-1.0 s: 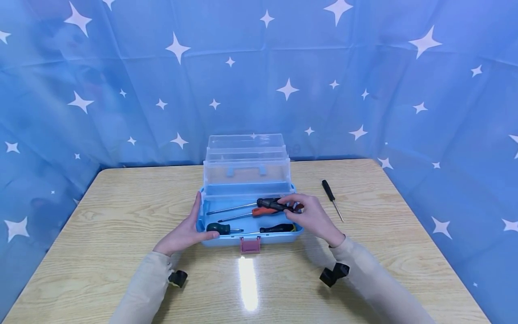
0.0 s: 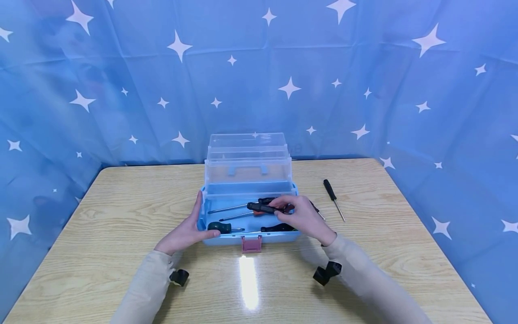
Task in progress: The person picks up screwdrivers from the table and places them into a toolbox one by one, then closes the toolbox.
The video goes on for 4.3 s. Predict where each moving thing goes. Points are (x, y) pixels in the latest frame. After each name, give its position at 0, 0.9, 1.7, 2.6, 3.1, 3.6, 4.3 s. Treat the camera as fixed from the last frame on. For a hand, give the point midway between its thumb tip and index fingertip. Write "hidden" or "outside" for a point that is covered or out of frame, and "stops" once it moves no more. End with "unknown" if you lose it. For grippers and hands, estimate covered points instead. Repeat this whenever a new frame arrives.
black-handled screwdriver: (268, 210) (256, 213) (244, 220) (248, 222) stops
right hand: (279, 210) (268, 214) (256, 219) (272, 216) (281, 214) (288, 211) (300, 206)

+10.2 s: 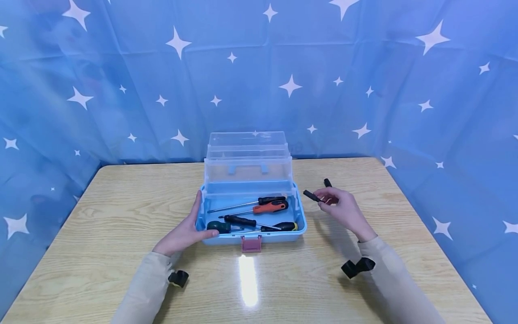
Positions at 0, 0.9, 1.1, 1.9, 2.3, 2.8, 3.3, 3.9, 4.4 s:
small black screwdriver: (315, 198) (310, 200) (307, 201) (293, 206) (286, 206) (279, 208) (271, 210) (263, 212) (263, 216)
right hand: (324, 200) (319, 201) (316, 201) (302, 205) (296, 207) (289, 208) (279, 210) (272, 210) (286, 209)

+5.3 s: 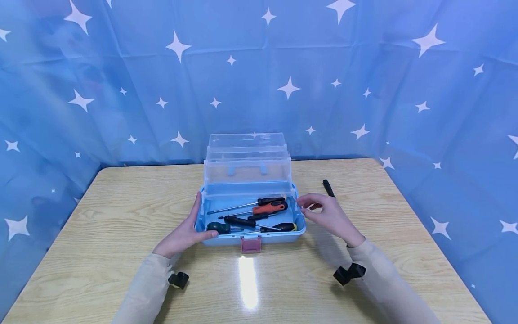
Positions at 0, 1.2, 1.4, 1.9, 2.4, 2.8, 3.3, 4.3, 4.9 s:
right hand: (306, 206) (324, 204) (325, 203) (330, 200) (334, 195) (337, 192) (339, 191) (337, 195) (333, 193)

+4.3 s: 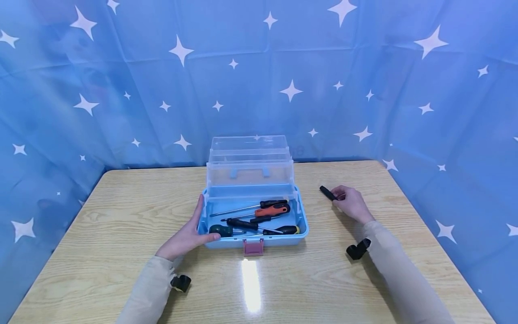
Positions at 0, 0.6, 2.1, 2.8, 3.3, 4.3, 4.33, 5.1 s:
black-handled screwdriver: (332, 196) (329, 195) (312, 197) (300, 201) (290, 204) (275, 208) (275, 208) (264, 214)
right hand: (339, 197) (336, 195) (321, 198) (308, 202) (298, 205) (282, 210) (282, 210) (271, 214)

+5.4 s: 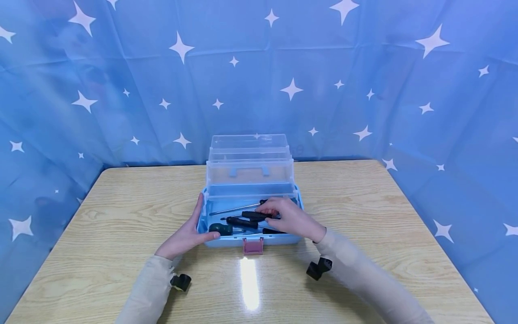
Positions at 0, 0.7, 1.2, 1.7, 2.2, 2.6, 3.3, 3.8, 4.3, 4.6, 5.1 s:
right hand: (267, 215) (266, 218) (281, 216) (292, 213) (302, 212) (305, 211) (309, 211) (312, 196) (307, 171) (300, 166) (295, 167)

